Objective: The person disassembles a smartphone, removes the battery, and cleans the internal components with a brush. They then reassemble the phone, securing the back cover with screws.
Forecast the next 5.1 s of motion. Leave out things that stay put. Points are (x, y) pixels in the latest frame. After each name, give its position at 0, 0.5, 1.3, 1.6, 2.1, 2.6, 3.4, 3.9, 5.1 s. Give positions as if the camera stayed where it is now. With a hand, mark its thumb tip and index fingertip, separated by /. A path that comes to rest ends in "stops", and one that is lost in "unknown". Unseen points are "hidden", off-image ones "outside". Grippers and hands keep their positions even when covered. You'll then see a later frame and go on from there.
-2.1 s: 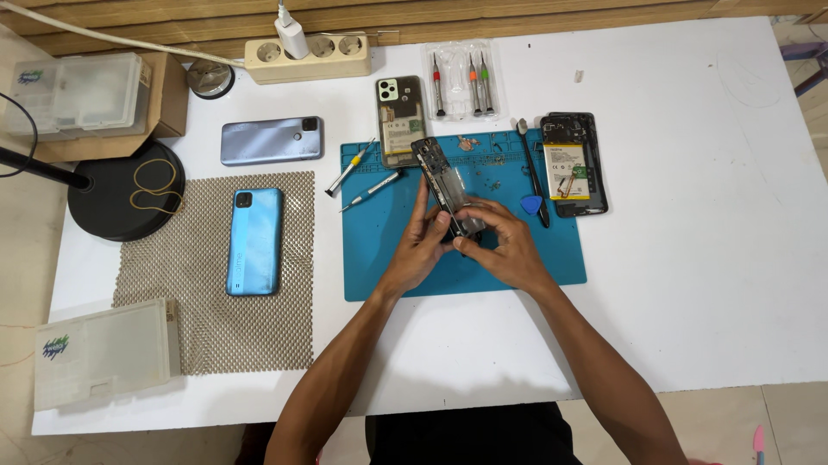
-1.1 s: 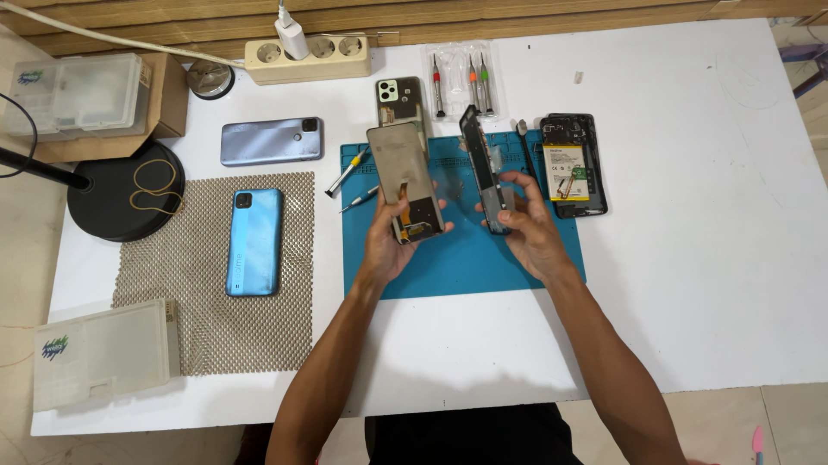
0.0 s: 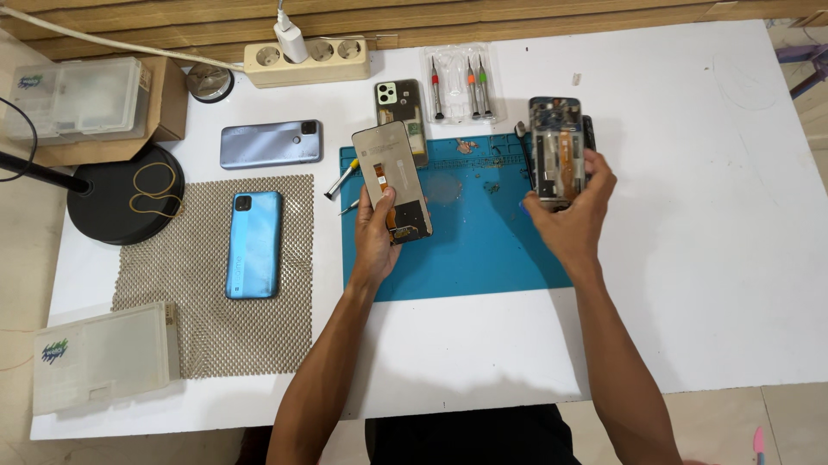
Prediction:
phone display panel with orange flex cable: (392, 183) (395, 183) (402, 185) (409, 186) (426, 197) (422, 191) (427, 191) (417, 183) (392, 173)
black toothbrush with white bristles: (528, 158) (528, 158) (532, 168) (533, 158) (500, 163) (483, 193) (495, 178) (466, 225) (466, 219)
left hand: (391, 190)/(394, 174) (393, 192)/(396, 174) (398, 195)/(401, 179) (407, 196)/(411, 179) (420, 197)/(422, 182) (416, 192)/(421, 173) (419, 190)/(426, 174) (410, 184)/(418, 175) (389, 179)/(390, 174)
right hand: (528, 197)/(590, 152) (545, 201)/(596, 154) (523, 190)/(536, 185) (529, 183)/(539, 180) (501, 189)/(500, 162) (496, 216)/(477, 200) (497, 202)/(485, 187) (473, 241)/(456, 229) (475, 236)/(464, 225)

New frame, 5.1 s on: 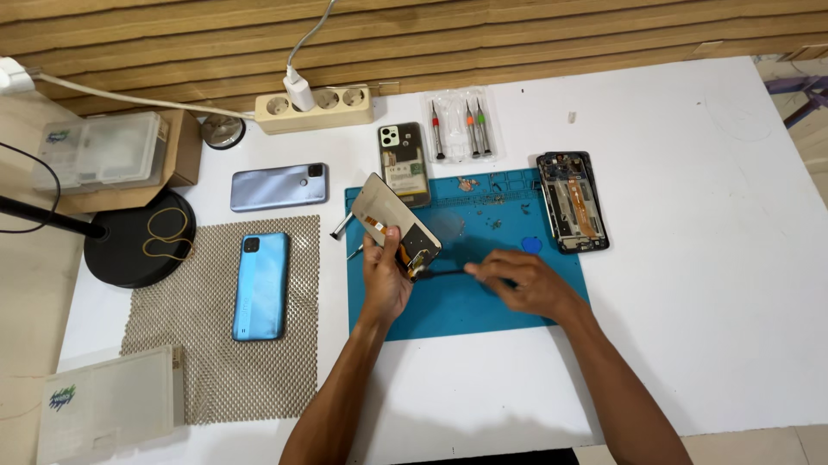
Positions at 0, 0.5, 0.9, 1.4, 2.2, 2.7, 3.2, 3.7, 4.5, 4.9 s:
phone display panel with orange flex cable: (396, 223) (386, 221) (408, 239) (433, 248) (440, 253) (420, 244) (404, 236) (375, 230) (298, 226) (302, 226)
black toothbrush with white bristles: (468, 271) (473, 268) (466, 278) (479, 255) (478, 257) (533, 204) (524, 217) (518, 221) stops
silver screwdriver with yellow collar: (345, 223) (345, 223) (345, 223) (345, 223) (345, 223) (345, 223) (345, 223) (345, 223) (331, 224) (328, 222)
left hand: (392, 229)/(394, 224) (385, 232)/(371, 205) (372, 241)/(433, 241) (393, 267)/(451, 267) (396, 270)/(451, 272) (372, 256)/(439, 249) (359, 247)/(426, 232) (311, 243)/(393, 224) (225, 249)/(319, 215) (232, 249)/(324, 216)
right hand: (480, 283)/(468, 273) (481, 281)/(469, 268) (469, 285)/(458, 276) (482, 264)/(475, 255) (484, 267)/(476, 256) (545, 226)/(540, 200) (526, 230)/(529, 223) (489, 232)/(493, 223) (373, 210)/(361, 196) (378, 218)/(358, 197)

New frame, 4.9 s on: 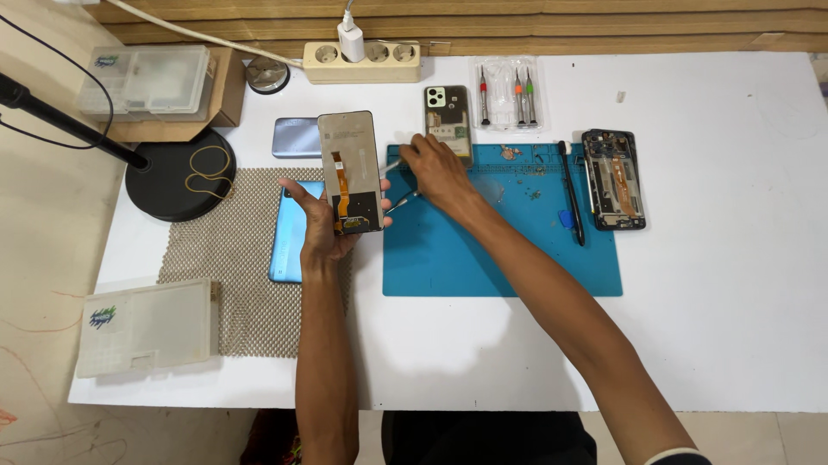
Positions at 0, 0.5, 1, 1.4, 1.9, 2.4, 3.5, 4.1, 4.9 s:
phone display panel with orange flex cable: (351, 172) (429, 193) (463, 224) stops
silver screwdriver with yellow collar: (395, 164) (527, 139) (560, 189) (551, 209) (546, 221) (542, 222) (529, 232) (534, 225) (520, 242)
left hand: (282, 185)/(371, 165) (437, 205)/(431, 180) (469, 241)/(455, 198) (471, 245)/(444, 202) (477, 241)/(468, 196) (474, 242)/(475, 212) stops
right hand: (420, 175)/(402, 151) (505, 153)/(505, 143) (539, 193)/(542, 186) (523, 206)/(534, 205) (521, 211)/(533, 218) (518, 211)/(529, 220) (510, 217)/(518, 227) (512, 212)/(523, 221) (501, 226)/(513, 238)

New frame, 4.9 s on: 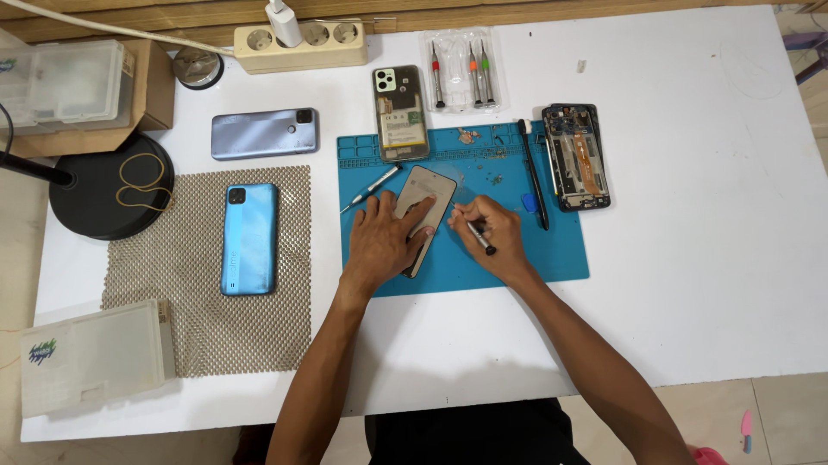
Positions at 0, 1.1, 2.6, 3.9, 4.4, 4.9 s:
phone display panel with orange flex cable: (419, 218) (421, 218) (420, 217) (415, 214) (402, 199) (395, 199)
black toothbrush with white bristles: (533, 173) (533, 173) (533, 173) (518, 178) (523, 167) (656, 261)
silver screwdriver with yellow collar: (474, 230) (488, 194) (467, 218) (496, 205) stops
left hand: (430, 231)/(429, 201) (430, 234)/(429, 202) (431, 229)/(398, 184) (415, 208)/(411, 203) (395, 194)/(402, 174) (385, 199)/(397, 158)
right hand: (455, 213)/(468, 224) (462, 198)/(473, 200) (465, 214)/(462, 204) (515, 191)/(529, 162) (520, 194)/(499, 163) (661, 302)/(639, 289)

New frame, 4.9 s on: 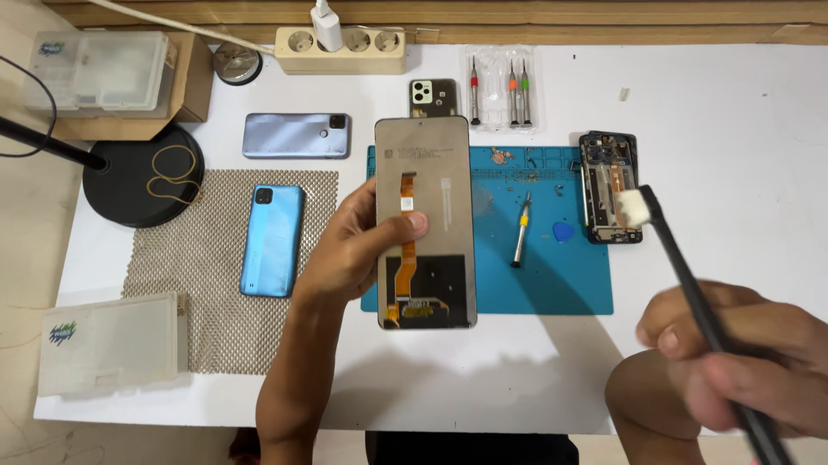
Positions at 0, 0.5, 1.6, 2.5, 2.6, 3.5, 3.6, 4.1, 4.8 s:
phone display panel with orange flex cable: (426, 222) (434, 230) (424, 210) (429, 205) (428, 200) (460, 217) stops
black toothbrush with white bristles: (705, 323) (600, 259) (548, 231) (560, 196) (555, 207) (558, 216) (555, 223) (547, 228) (544, 228)
left hand: (417, 222)/(431, 181) (429, 223)/(436, 179) (423, 197)/(435, 169) (430, 196)/(435, 165) (428, 191)/(434, 163) (468, 218)/(456, 194) (468, 223)/(454, 198) (467, 224)/(446, 199) (455, 222)/(444, 185)
right hand: (696, 357)/(673, 341) (578, 245)/(597, 248) (547, 234)/(576, 241) (556, 201)/(583, 209) (549, 210)/(577, 218) (543, 179)/(557, 174) (532, 187)/(557, 167) (536, 209)/(549, 186) (527, 230)/(516, 221)

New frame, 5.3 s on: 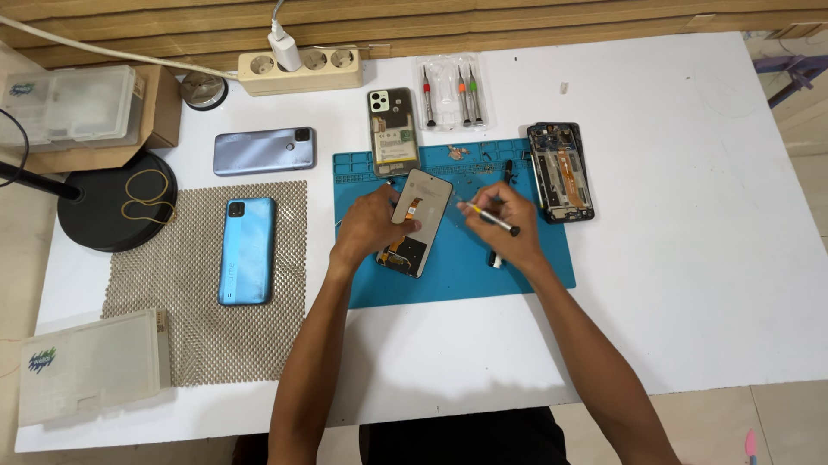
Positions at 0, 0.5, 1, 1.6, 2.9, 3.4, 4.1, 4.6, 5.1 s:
phone display panel with orange flex cable: (415, 222) (415, 224) (418, 233) (420, 234) stops
black toothbrush with white bristles: (502, 213) (530, 174) (531, 212) stops
silver screwdriver with yellow collar: (486, 216) (504, 224) (473, 213) (475, 212) (477, 226) stops
left hand: (417, 230)/(396, 206) (417, 232)/(392, 205) (424, 239)/(391, 197) (423, 241)/(427, 199) (426, 243)/(433, 200) stops
right hand: (467, 210)/(474, 207) (491, 214)/(494, 204) (457, 211)/(467, 208) (460, 207)/(470, 208) (460, 221)/(471, 226) stops

